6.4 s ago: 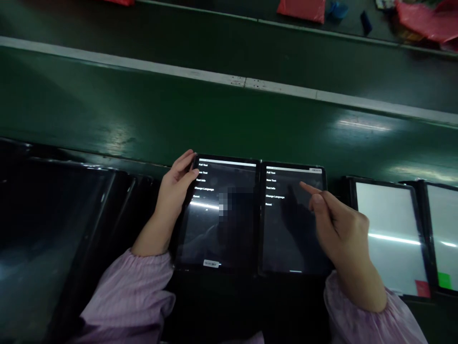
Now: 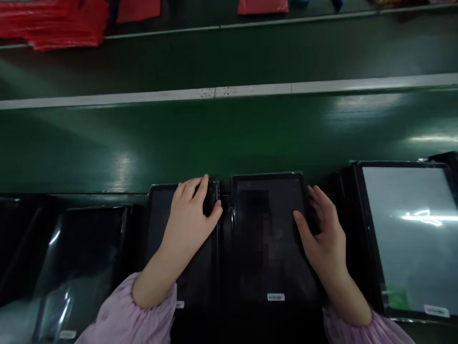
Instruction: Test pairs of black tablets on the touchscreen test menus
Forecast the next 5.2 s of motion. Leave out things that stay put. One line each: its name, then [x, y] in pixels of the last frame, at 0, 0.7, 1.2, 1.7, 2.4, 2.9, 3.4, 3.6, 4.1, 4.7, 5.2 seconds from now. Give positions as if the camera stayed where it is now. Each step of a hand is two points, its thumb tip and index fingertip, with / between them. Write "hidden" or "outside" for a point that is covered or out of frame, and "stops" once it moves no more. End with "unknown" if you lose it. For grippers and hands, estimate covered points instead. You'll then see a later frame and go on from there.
black tablet with barcode sticker: [182, 248] [188, 254] [185, 247] [200, 231] stops
black tablet with barcode sticker: [272, 241] [271, 241] [271, 240] [280, 227] stops
left hand: [217, 196]/[208, 176] [193, 194]/[186, 176] [145, 240]/[148, 219] [172, 232]/[166, 206] [166, 201]/[168, 187] [155, 222]/[155, 212] [179, 257]/[158, 218] [193, 271]/[155, 224] [175, 233]/[166, 207] [172, 263]/[169, 217] [169, 265]/[166, 216]
right hand: [294, 210]/[311, 183] [299, 213]/[323, 181] [309, 233]/[318, 201] [312, 222]/[319, 197] [301, 261]/[287, 257] [313, 304]/[304, 322] [302, 320]/[294, 335] [304, 300]/[296, 304] [299, 311]/[291, 314] [264, 328]/[263, 312] [270, 323]/[265, 319]

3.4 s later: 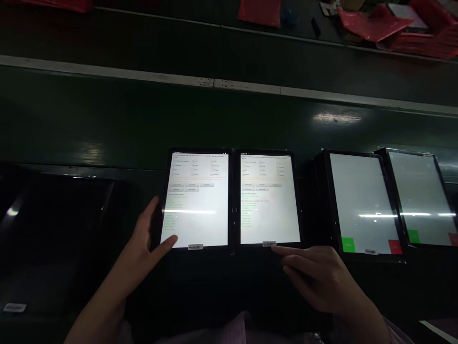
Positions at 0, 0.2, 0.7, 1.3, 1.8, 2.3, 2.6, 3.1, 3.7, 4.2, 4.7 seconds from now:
left hand: [175, 226]/[150, 194] [188, 239]/[147, 198] [170, 205]/[159, 184] [170, 228]/[161, 194] [165, 233]/[159, 191] [168, 233]/[159, 191] [168, 233]/[160, 193] [165, 208]/[158, 186] [159, 188]/[157, 175] [163, 190]/[160, 178] [161, 191]/[160, 179]
right hand: [285, 256]/[278, 269] [287, 242]/[280, 249] [283, 247]/[276, 256] [257, 261]/[254, 261] [262, 257]/[256, 262] [257, 256]/[255, 262] [274, 227]/[268, 238] [289, 194]/[277, 191] [293, 189]/[279, 190] [256, 212]/[243, 204] [286, 193]/[274, 188]

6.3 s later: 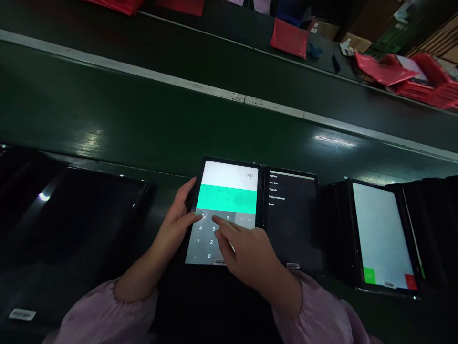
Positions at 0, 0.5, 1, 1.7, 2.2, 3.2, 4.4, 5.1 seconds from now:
left hand: [203, 207]/[197, 177] [201, 207]/[197, 178] [197, 204]/[195, 179] [200, 185]/[200, 168] [202, 180]/[202, 164] [200, 181]/[201, 165] [200, 199]/[200, 176] [201, 207]/[200, 176]
right hand: [221, 231]/[210, 221] [245, 214]/[234, 204] [252, 211]/[241, 198] [300, 200]/[285, 195] [275, 219]/[258, 216] [260, 224]/[246, 224] [254, 207]/[243, 204] [253, 208]/[241, 207]

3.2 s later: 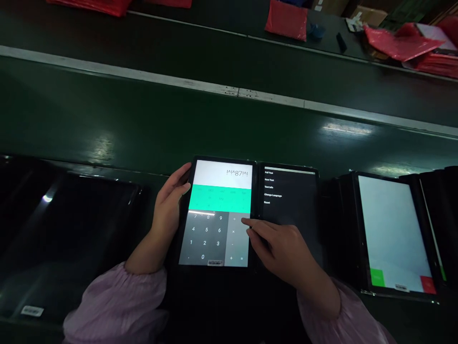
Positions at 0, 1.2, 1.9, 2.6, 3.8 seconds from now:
left hand: [190, 181]/[192, 164] [191, 198]/[191, 175] [192, 207]/[192, 175] [191, 201]/[188, 179] [197, 177]/[194, 160]
right hand: [251, 223]/[238, 223] [245, 206]/[235, 202] [243, 207]/[233, 205] [267, 203]/[255, 195] [290, 208]/[271, 204]

